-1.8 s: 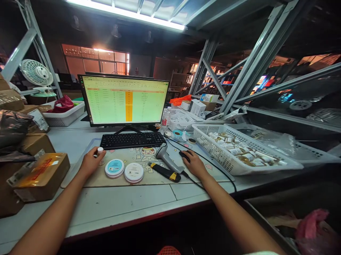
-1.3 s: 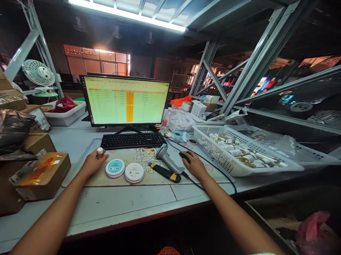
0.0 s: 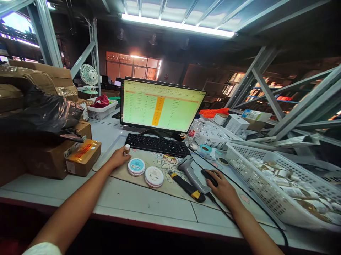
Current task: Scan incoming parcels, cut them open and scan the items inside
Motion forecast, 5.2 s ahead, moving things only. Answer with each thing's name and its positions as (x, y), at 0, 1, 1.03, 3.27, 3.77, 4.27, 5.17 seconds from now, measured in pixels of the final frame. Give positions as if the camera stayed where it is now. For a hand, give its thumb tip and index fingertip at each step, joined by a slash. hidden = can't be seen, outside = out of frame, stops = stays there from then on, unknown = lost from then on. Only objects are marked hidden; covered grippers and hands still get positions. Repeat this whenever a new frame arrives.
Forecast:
small bottle with white cap: (127, 149) (158, 172) (159, 174) hidden hidden hidden hidden
round tin with white label: (154, 176) (155, 181) (156, 183) hidden hidden hidden hidden
small cardboard parcel with yellow tape: (84, 157) (84, 157) (84, 157) (84, 157) (84, 157) (84, 157) (146, 195)
grey barcode scanner: (191, 173) (191, 173) (191, 173) (191, 173) (191, 173) (191, 173) (188, 165)
left hand: (130, 156)/(128, 152) (156, 176)/(158, 170) (157, 178)/(159, 171) unknown
right hand: (207, 178)/(205, 170) (167, 183)/(166, 168) (164, 183)/(163, 169) unknown

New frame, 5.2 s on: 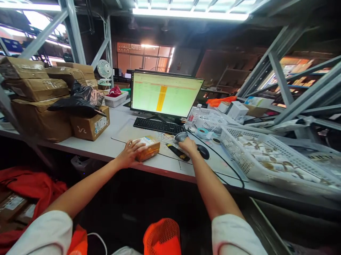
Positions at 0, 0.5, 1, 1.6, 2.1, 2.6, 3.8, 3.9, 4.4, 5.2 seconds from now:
small cardboard parcel with yellow tape: (148, 148) (149, 148) (140, 142) (138, 139) (139, 140) (139, 140) (139, 141) (139, 141) (139, 142) (138, 137)
grey barcode scanner: (182, 137) (169, 130) (176, 132) (187, 143) stops
black and yellow utility knife: (177, 152) (177, 152) (177, 152) (177, 152) (177, 152) (177, 152) (163, 146) (163, 146) (165, 151) (167, 155)
left hand: (143, 163)/(147, 149) (148, 161)/(136, 138) (134, 138)/(134, 133) (129, 129)/(132, 136) (129, 130)/(132, 136) (128, 128)/(133, 134) (135, 149)/(133, 133) (135, 149)/(133, 133) (136, 149)/(133, 135) (135, 144)/(130, 128)
right hand: (181, 143)/(184, 141) (172, 139)/(179, 139) (177, 138)/(179, 139) (182, 130)/(184, 128) (175, 133)/(176, 131) (171, 134)/(171, 131) (155, 137)/(156, 141) (155, 138)/(156, 142) (155, 142)/(158, 148) (159, 148)/(160, 151)

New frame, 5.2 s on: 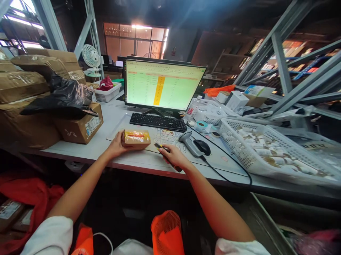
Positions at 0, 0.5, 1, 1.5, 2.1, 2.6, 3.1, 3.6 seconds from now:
small cardboard parcel with yellow tape: (136, 139) (133, 138) (134, 139) (130, 140) (130, 142) (125, 141) (135, 147) (134, 147)
black and yellow utility knife: (168, 157) (159, 149) (148, 148) (155, 144) (147, 139) (156, 148) hidden hidden
left hand: (133, 147)/(126, 129) (134, 144)/(135, 130) (135, 145)/(136, 132) (132, 148)/(127, 130) (128, 150)/(126, 130) (117, 147)/(116, 131) (133, 150)/(132, 140) (133, 149)/(132, 144)
right hand: (159, 150)/(160, 152) (155, 145)/(149, 134) (147, 147)/(141, 135) (152, 144)/(141, 134) (146, 141)/(134, 136) (158, 147)/(150, 145) (156, 143)/(151, 138) (136, 141)/(135, 137)

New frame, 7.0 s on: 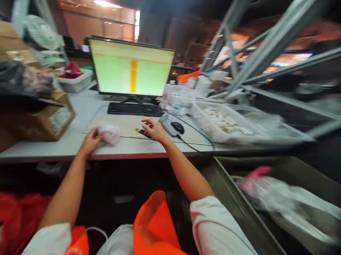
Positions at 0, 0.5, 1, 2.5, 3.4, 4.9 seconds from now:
round pink and white tin: (109, 133) (113, 134) (108, 131) (131, 129) (132, 129) (117, 133)
left hand: (106, 135)/(103, 128) (107, 137)/(105, 130) (102, 132)/(98, 122) (119, 135)/(115, 123) (133, 133)/(131, 123) (120, 133)/(114, 127)
right hand: (143, 125)/(142, 122) (123, 125)/(122, 128) (112, 122)/(113, 127) (130, 132)/(130, 129) (164, 127)/(167, 125) (148, 117)/(148, 113)

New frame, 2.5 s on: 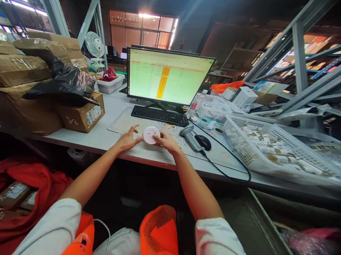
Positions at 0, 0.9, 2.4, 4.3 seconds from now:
grey barcode scanner: (191, 138) (187, 132) (191, 139) (191, 139)
round pink and white tin: (151, 135) (153, 135) (137, 135) (267, 195)
left hand: (140, 138)/(137, 126) (152, 138)/(153, 129) (140, 136)/(135, 129) (143, 140)/(138, 138)
right hand: (151, 137)/(150, 134) (186, 139)/(190, 137) (170, 125)/(171, 121) (284, 205)/(276, 204)

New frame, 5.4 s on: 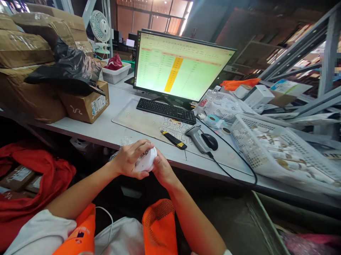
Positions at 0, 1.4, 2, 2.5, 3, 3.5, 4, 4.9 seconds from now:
white cosmetic jar: (150, 159) (168, 159) (166, 155) (170, 158) stops
white jar lid with lettering: (143, 161) (142, 143) (151, 160) (147, 178) (146, 178) (152, 181) (145, 179) (146, 181)
pinkish bubble wrap: (115, 157) (130, 172) (143, 179) (117, 151) (118, 150) (133, 176) (124, 171) hidden
left hand: (149, 176)/(154, 145) (140, 130)/(152, 130) (152, 154)/(152, 151) (162, 162)/(160, 158) (162, 161)/(161, 162) (166, 158)/(165, 156) (162, 160)/(158, 162) (156, 164)/(156, 163)
right hand: (155, 156)/(142, 145) (157, 172)/(177, 155) (164, 171)/(172, 144) (163, 177)/(173, 148) (163, 181)/(170, 148) (163, 177)/(169, 146) (162, 178)/(168, 147) (170, 173)/(170, 145)

